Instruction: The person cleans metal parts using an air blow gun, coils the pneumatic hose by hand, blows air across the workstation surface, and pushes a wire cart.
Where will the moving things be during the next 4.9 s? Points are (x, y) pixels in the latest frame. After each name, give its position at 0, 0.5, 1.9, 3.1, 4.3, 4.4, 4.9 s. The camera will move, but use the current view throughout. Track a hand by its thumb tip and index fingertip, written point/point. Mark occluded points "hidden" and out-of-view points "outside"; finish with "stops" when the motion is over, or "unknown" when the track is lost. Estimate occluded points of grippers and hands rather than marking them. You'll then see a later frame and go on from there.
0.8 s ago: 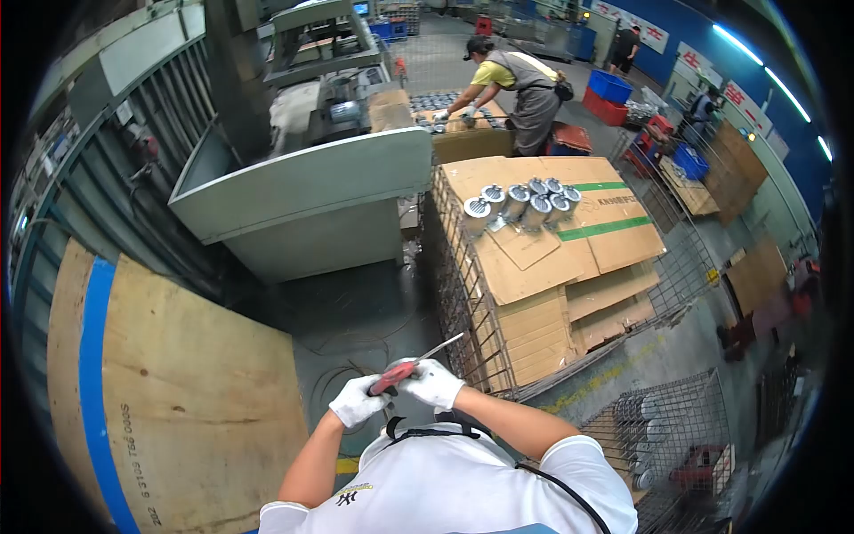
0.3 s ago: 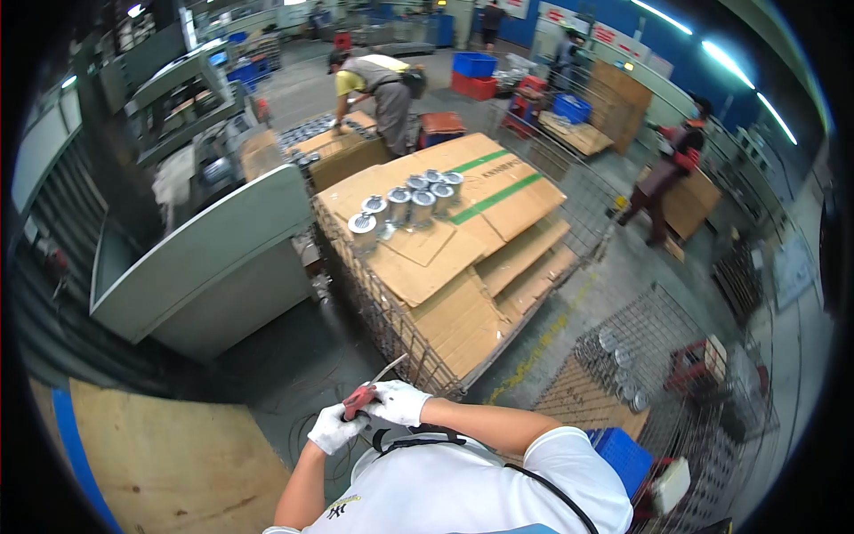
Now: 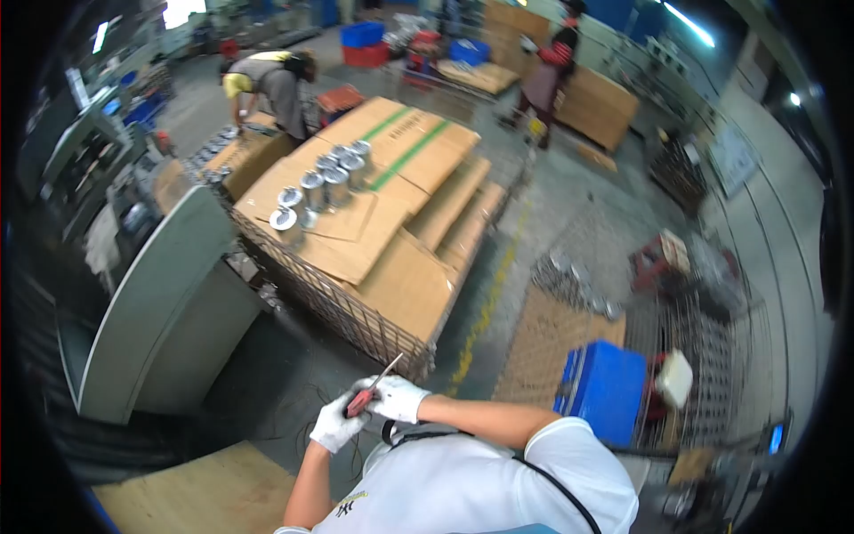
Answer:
red air blow gun: (360, 399) (372, 403) (452, 516) (647, 442) (668, 452) (672, 452) (676, 453)
left hand: (367, 416)/(361, 395) (387, 413)/(376, 394) (451, 512)/(449, 514) (659, 447)/(652, 449) (673, 460)/(669, 449) (675, 461)/(672, 450) (684, 459)/(679, 448)
right hand: (366, 404)/(358, 389) (406, 403)/(401, 386) (441, 346)/(428, 342) (431, 343)/(413, 348) (432, 343)/(415, 347) (433, 343)/(414, 346) (420, 338)/(403, 340)

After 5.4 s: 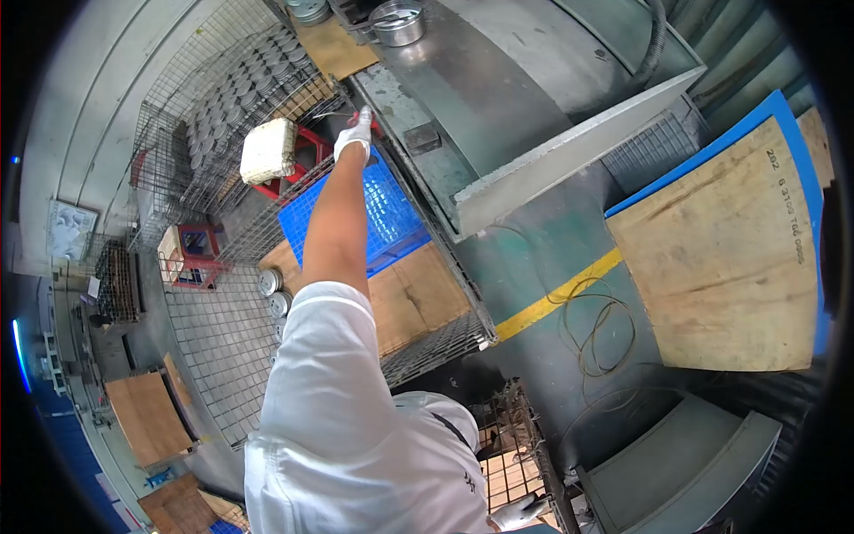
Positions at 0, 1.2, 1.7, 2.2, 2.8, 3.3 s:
left hand: (368, 111)/(356, 130) (516, 318)/(523, 298) outside outside (297, 530)/(305, 533) (295, 525)/(301, 524)
right hand: (536, 496)/(546, 495) outside outside outside (255, 480)/(255, 475) (285, 461)/(285, 454)

